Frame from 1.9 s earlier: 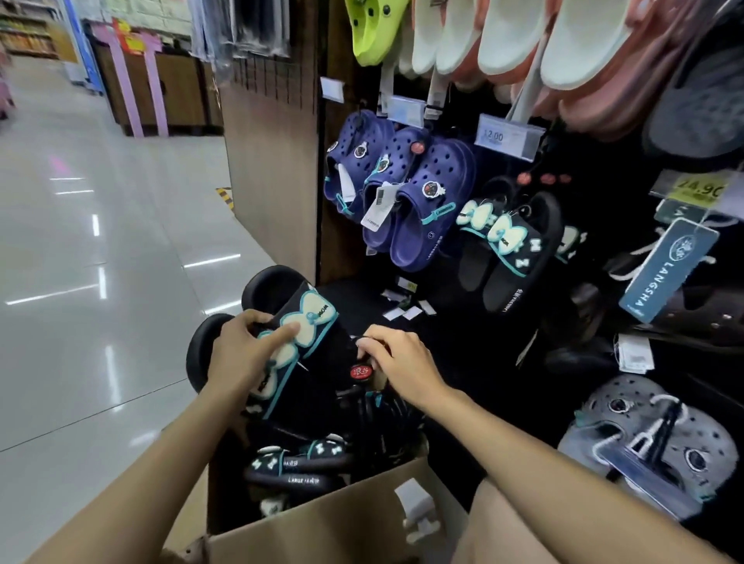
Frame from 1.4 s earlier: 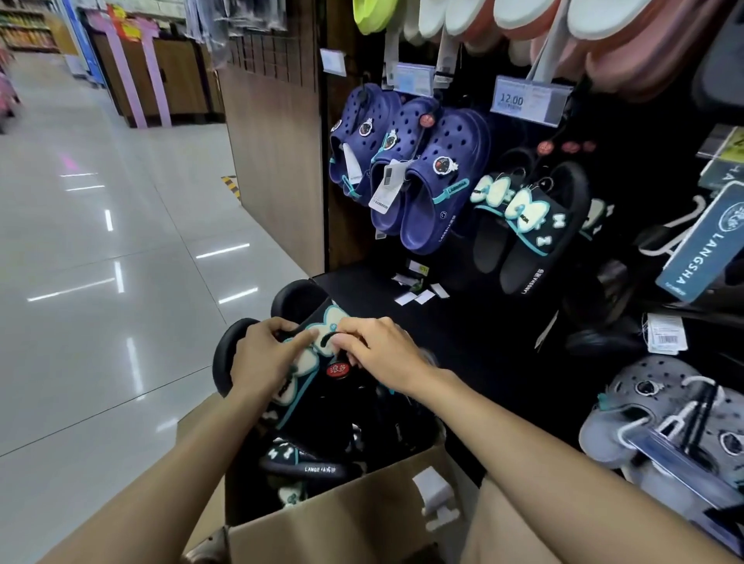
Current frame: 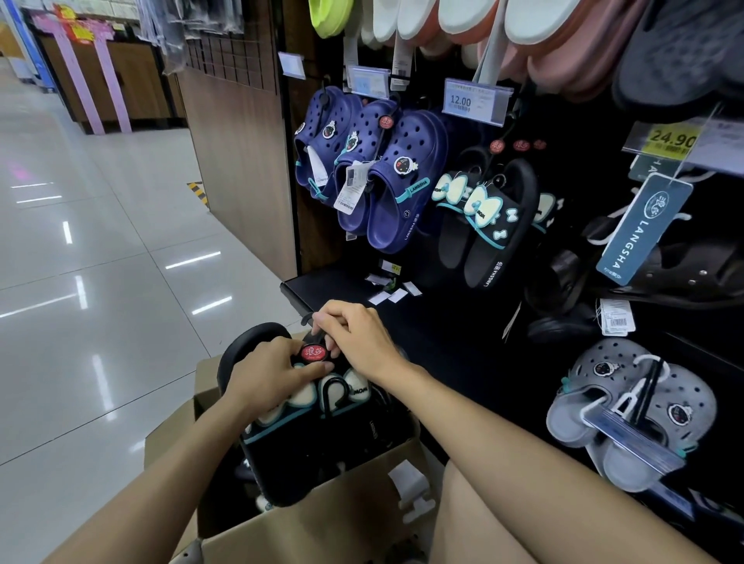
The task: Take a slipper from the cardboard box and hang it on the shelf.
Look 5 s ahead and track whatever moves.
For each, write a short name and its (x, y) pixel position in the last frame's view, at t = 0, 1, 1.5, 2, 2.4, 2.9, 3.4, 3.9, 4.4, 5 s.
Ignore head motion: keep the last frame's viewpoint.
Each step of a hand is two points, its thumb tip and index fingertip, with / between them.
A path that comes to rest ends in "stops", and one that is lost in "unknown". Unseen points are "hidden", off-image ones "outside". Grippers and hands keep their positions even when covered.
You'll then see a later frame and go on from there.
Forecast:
black slipper pair with white bows: (308, 413) (297, 397) (318, 368) (313, 376) (308, 379) (308, 383) (310, 396) (317, 403) (331, 388) (344, 380)
black hanger with red label: (314, 354) (281, 353) (299, 356) (297, 352) (290, 345) (290, 340) (285, 338) (308, 344) (330, 332) (353, 316)
left hand: (332, 361)/(306, 373) (301, 358)/(285, 368) (317, 359)/(294, 368) (312, 349)/(293, 358) (308, 341)/(291, 344) (307, 337)/(289, 350) (303, 336)/(281, 352) (323, 347)/(311, 349) (327, 345)/(318, 325) (323, 355)/(333, 339)
right hand: (316, 314)/(316, 334) (318, 352)/(319, 355) (347, 312)/(348, 317) (337, 321)/(338, 327) (331, 332)/(331, 337) (326, 340)/(322, 343) (323, 354)/(322, 356) (309, 322)/(310, 322) (328, 299)/(334, 303) (355, 285)/(359, 290)

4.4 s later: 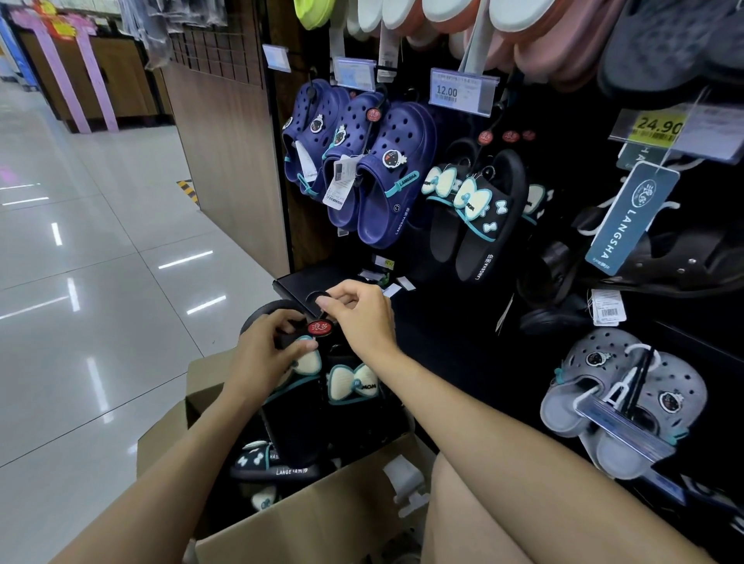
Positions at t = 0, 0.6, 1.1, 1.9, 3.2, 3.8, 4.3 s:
black slipper pair with white bows: (322, 386) (335, 378) (341, 381) (404, 326) (444, 230) stops
black hanger with red label: (320, 329) (343, 313) (345, 316) (425, 249) (475, 134) (468, 141) (471, 140)
left hand: (317, 343)/(308, 323) (314, 353)/(323, 337) (324, 347)/(334, 337) (360, 263)/(370, 255) (435, 173)/(434, 168) (430, 189)/(429, 178) (409, 200)/(408, 191)
right hand: (316, 296)/(323, 300) (344, 282)/(348, 286) (346, 286)/(349, 291) (432, 216)/(437, 222) (501, 100)/(498, 101) (484, 110)/(490, 115) (472, 128)/(484, 124)

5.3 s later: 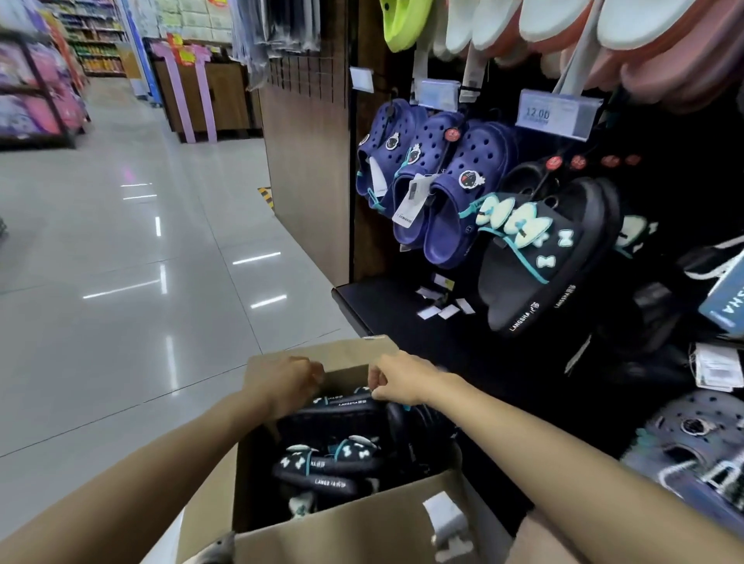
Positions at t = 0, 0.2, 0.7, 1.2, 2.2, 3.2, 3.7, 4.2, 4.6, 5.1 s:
black slipper pair with white bows: (329, 467) (329, 467) (325, 469) (327, 471) (320, 464) (319, 404) (305, 385) (306, 366) (315, 359) (326, 355)
left hand: (318, 382)/(325, 374) (323, 406)/(325, 399) (309, 454)/(307, 447) (314, 450)/(290, 446) (308, 442)/(280, 425) (319, 369)/(301, 342) (305, 358)/(285, 328) (302, 341)/(278, 308) (302, 335)/(275, 309) (310, 342)/(289, 315)
right hand: (377, 392)/(372, 392) (366, 417)/(362, 416) (344, 456)/(348, 449) (338, 436)/(344, 429) (329, 431)/(339, 436) (337, 377)/(364, 380) (336, 376)/(349, 378) (350, 364)/(362, 347) (356, 358)/(369, 338) (374, 353)/(386, 335)

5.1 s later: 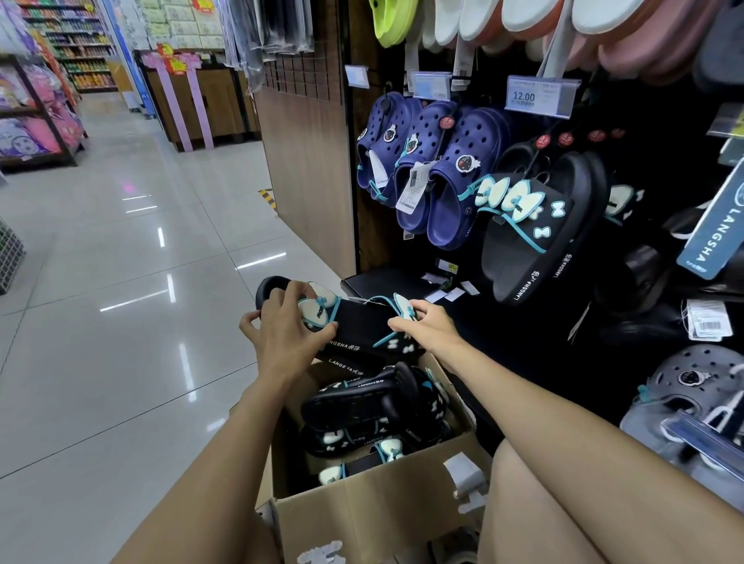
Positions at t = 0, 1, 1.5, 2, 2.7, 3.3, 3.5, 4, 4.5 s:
black slipper pair with white bows: (349, 328) (365, 380) (363, 379) (361, 385) (363, 388) (364, 368) (366, 366) (425, 360) (476, 383)
left hand: (333, 320)/(312, 297) (342, 383)/(343, 347) (342, 388)/(345, 339) (354, 367)/(349, 338) (373, 351)/(361, 347) (368, 330)/(350, 330) (375, 328)/(355, 330) (447, 334)/(423, 333) (501, 360)/(475, 354)
right hand: (390, 327)/(400, 311) (407, 365)/(401, 310) (398, 379)/(368, 332) (394, 365)/(361, 335) (392, 383)/(367, 331) (383, 357)/(373, 305) (389, 345)/(385, 312) (490, 361)/(482, 350) (564, 442)/(554, 435)

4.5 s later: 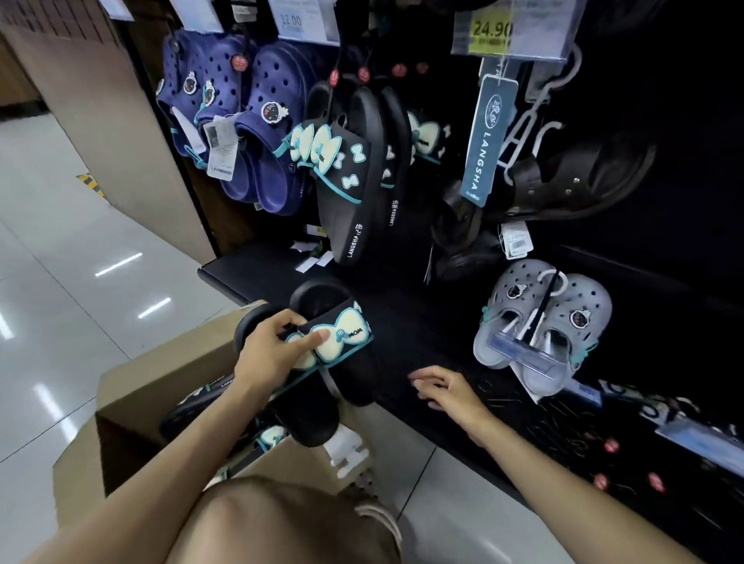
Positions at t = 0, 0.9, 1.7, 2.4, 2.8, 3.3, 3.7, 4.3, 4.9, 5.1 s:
black slipper pair with white bows: (312, 358) (431, 409) (434, 413) (435, 415) (442, 413) (423, 395) (392, 356) (264, 325) (119, 348) (98, 365)
black hanger with red label: (600, 481) (600, 481) (621, 477) (606, 470) (611, 464) (602, 461) (550, 426) (427, 396) (220, 335) (153, 336)
left hand: (330, 328)/(310, 327) (444, 374)/(421, 378) (448, 382)/(429, 382) (449, 385)/(430, 385) (458, 381)/(436, 378) (437, 362)/(413, 365) (403, 325)/(384, 324) (269, 296)/(250, 294) (124, 315)/(107, 322) (100, 325)/(86, 333)
right hand: (416, 383)/(408, 379) (558, 464)/(559, 461) (599, 482)/(620, 483) (612, 491)/(625, 496) (619, 480)/(625, 482) (613, 470)/(616, 468) (557, 420)/(562, 419) (448, 382)/(449, 381) (278, 310)/(279, 308) (215, 311)/(218, 309)

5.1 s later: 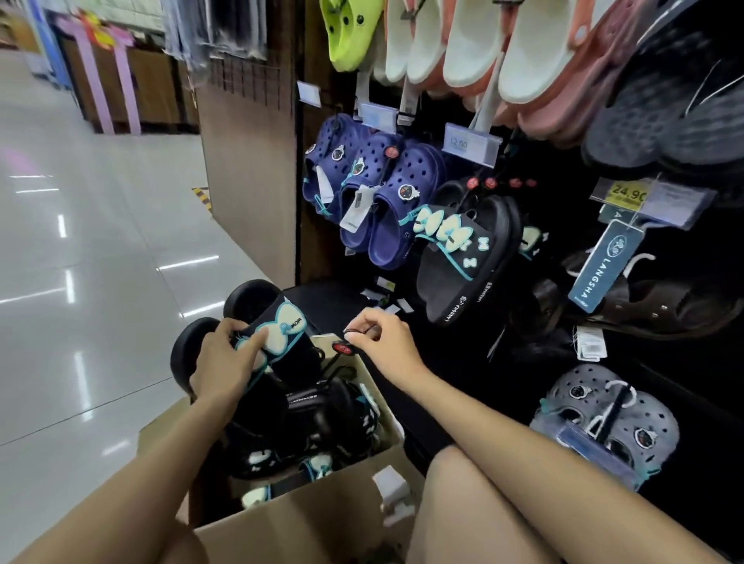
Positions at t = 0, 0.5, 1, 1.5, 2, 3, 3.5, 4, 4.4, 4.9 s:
black slipper pair with white bows: (253, 355) (247, 376) (280, 394) (295, 409) (299, 402) (314, 436) (302, 422) (295, 419) (301, 411) (297, 413)
black hanger with red label: (343, 348) (315, 378) (309, 385) (319, 391) (320, 388) (323, 379) (306, 366) (294, 366) (290, 374) (288, 368)
left hand: (267, 325)/(250, 328) (243, 341)/(241, 349) (268, 359)/(271, 358) (284, 366)/(293, 360) (285, 356)/(293, 352) (330, 378)/(337, 374) (319, 362)/(315, 374) (306, 364)/(297, 381) (302, 373)/(282, 389) (299, 364)/(276, 381)
right hand: (347, 337)/(350, 337) (313, 354)/(309, 355) (301, 358)/(300, 357) (318, 358)/(312, 358) (318, 357)/(316, 355) (317, 345)/(317, 347) (320, 337)/(321, 334) (318, 372)/(326, 376) (329, 356)/(336, 365) (312, 367)/(322, 374)

